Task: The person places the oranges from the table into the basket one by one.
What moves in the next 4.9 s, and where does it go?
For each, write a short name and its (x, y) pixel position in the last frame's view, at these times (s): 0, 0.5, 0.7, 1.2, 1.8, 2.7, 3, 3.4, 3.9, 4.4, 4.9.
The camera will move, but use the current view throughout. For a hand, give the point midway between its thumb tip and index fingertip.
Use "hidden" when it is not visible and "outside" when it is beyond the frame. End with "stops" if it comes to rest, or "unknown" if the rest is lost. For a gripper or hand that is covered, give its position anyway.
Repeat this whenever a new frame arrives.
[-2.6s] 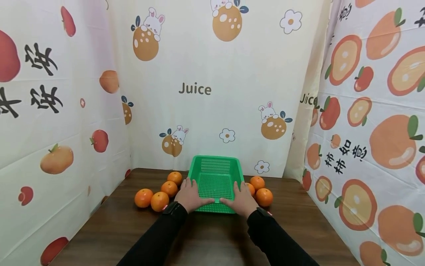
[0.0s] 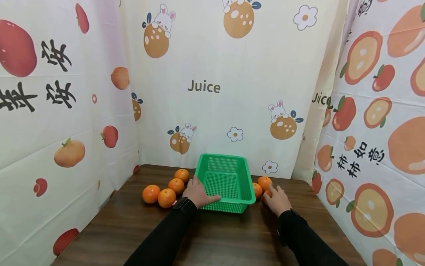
right hand: (269, 191) (268, 195) (268, 196) (267, 199) (269, 202) (269, 203) (270, 203) (271, 203) (270, 199) (271, 197) (269, 194)

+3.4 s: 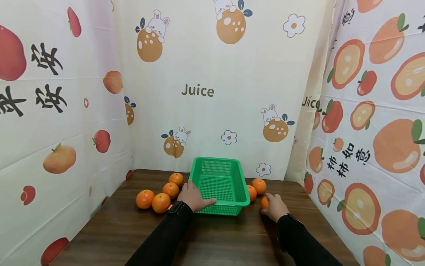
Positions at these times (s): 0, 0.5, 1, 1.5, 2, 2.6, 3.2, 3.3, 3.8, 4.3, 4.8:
orange: (268, 203) (267, 200) (267, 197) (266, 194) (264, 192) (261, 189) (258, 187) (257, 188) (254, 185) (251, 185) (248, 185)
right hand: (265, 205) (264, 201) (265, 198) (264, 196) (261, 194) (258, 191) (255, 188) (254, 188) (252, 185) (248, 184) (245, 184)

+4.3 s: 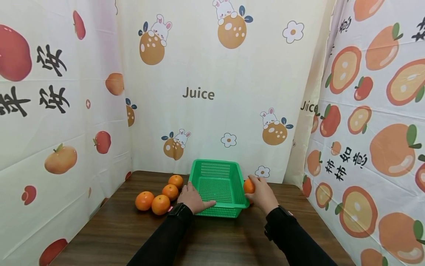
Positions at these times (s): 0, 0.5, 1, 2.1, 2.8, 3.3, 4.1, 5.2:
orange: (250, 187) (247, 187) (244, 187) (240, 186) (236, 187) (233, 188) (233, 190) (229, 193)
right hand: (247, 186) (244, 186) (241, 186) (236, 186) (232, 186) (230, 187) (229, 189) (224, 193)

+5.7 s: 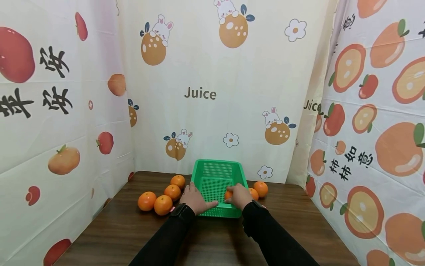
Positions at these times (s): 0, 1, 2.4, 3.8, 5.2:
right hand: (225, 197) (224, 200) (226, 202) (227, 193) (254, 193)

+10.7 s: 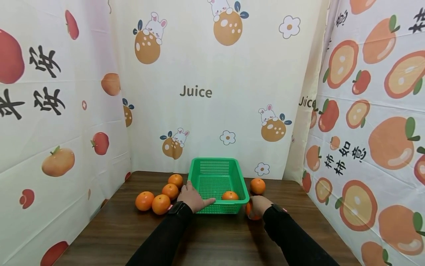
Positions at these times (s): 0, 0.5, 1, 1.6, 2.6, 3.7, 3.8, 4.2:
orange: hidden hidden hidden (254, 211) (258, 207) (259, 197) (259, 196) (257, 193)

